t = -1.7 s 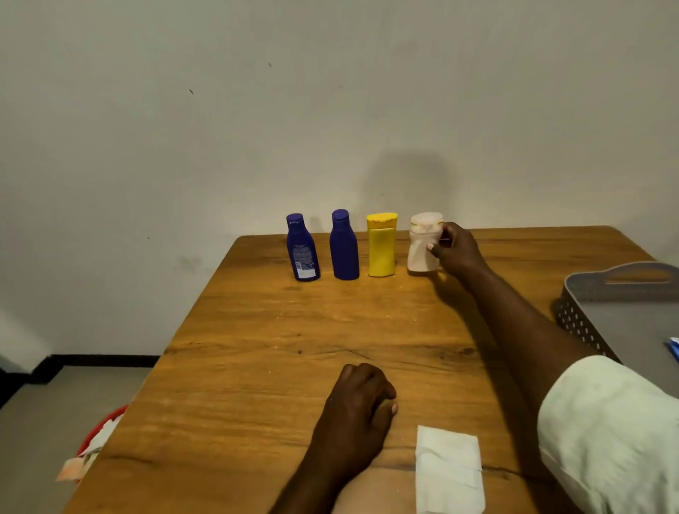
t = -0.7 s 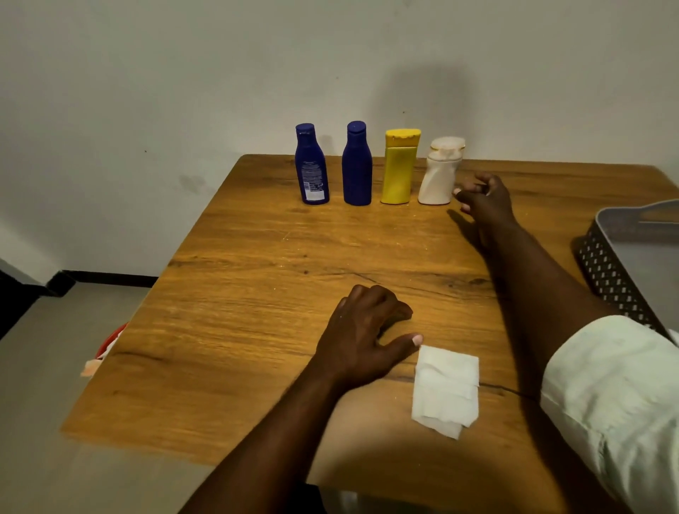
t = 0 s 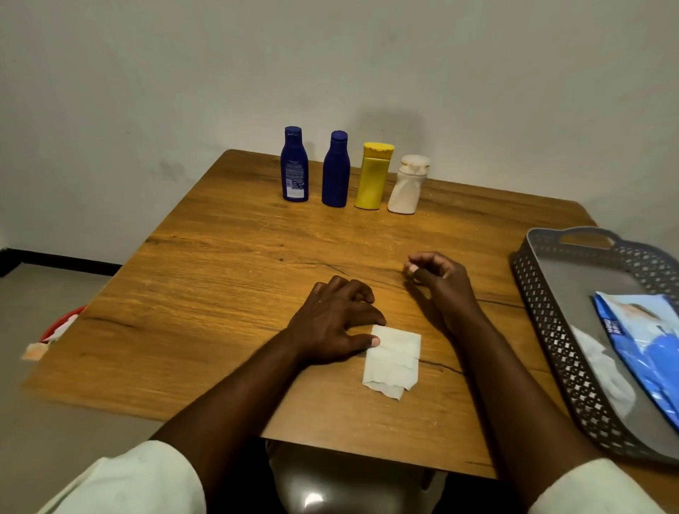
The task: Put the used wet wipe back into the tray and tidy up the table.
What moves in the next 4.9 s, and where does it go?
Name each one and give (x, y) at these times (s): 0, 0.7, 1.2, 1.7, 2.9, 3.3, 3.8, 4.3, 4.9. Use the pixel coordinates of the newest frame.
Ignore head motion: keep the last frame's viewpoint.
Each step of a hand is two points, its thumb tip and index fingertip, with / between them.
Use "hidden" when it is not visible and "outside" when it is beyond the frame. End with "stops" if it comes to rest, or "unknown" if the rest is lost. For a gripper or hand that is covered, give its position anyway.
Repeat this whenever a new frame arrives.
folded white wet wipe: (393, 360) (380, 325) (384, 330) (374, 337) (424, 328) (409, 335) (456, 324) outside (621, 370)
left hand: (380, 339)/(385, 319) (361, 320)/(368, 286) (368, 315)/(373, 312) (365, 306)/(363, 305) (422, 317)/(417, 285) (405, 326)/(397, 314) (427, 298)/(422, 292) (575, 411)/(589, 367) (666, 463)/(654, 418)
right hand: (411, 270)/(409, 257) (392, 324)/(397, 295) (390, 331)/(401, 295) (385, 341)/(393, 295) (430, 313)/(423, 308) (432, 332)/(413, 309) (460, 328)/(469, 308) (678, 301)/outside (609, 390)/(620, 376)

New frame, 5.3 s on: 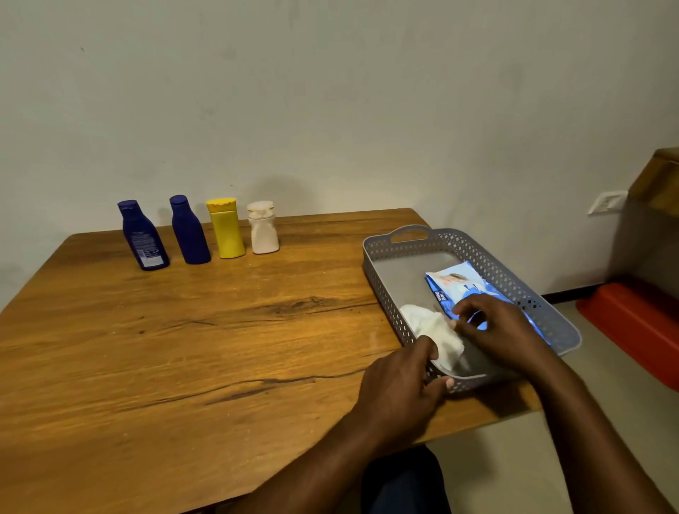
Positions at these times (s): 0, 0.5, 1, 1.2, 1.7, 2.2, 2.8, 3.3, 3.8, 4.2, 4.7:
folded white wet wipe: (441, 338) (441, 338) (441, 338) (432, 326) (403, 293) stops
gray perforated plastic tray: (459, 304) (461, 304) (460, 306) (455, 299) (425, 271) stops
left hand: (457, 377)/(442, 357) (466, 382)/(435, 330) (461, 384)/(434, 329) (455, 380)/(423, 318) (414, 347)/(391, 284) (411, 346)/(376, 288) (406, 346)/(377, 289) (392, 343)/(362, 288) (351, 334)/(333, 287) (260, 318)/(240, 277) (162, 335)/(143, 298)
right hand: (452, 326)/(454, 321) (546, 324)/(578, 319) (558, 347)/(558, 341) (550, 342)/(548, 333) (506, 298)/(502, 289) (502, 290)/(504, 282) (504, 285)/(501, 286) (511, 272)/(521, 278) (433, 247)/(436, 268) (330, 280)/(338, 294) (250, 323)/(249, 299)

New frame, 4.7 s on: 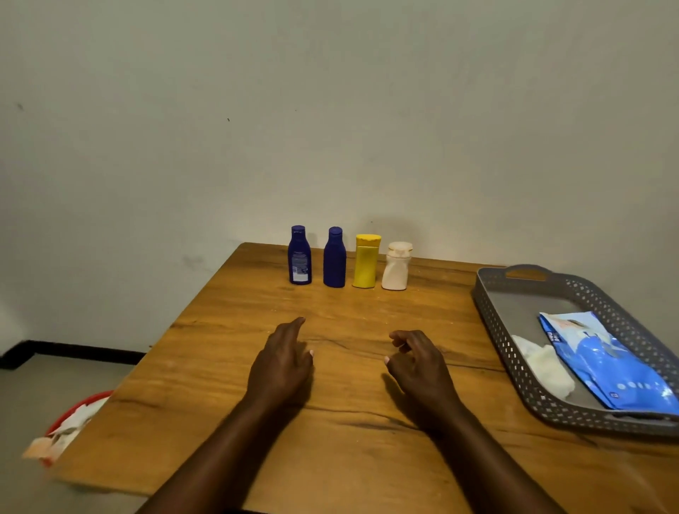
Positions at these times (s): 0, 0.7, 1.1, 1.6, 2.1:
left hand: (312, 348)/(303, 311) (311, 360)/(305, 341) (307, 361)/(304, 344) (306, 362)/(303, 345) (307, 359)/(307, 337)
right hand: (385, 358)/(388, 334) (386, 371)/(383, 359) (381, 365)/(385, 344) (394, 381)/(390, 358) (400, 370)/(393, 338)

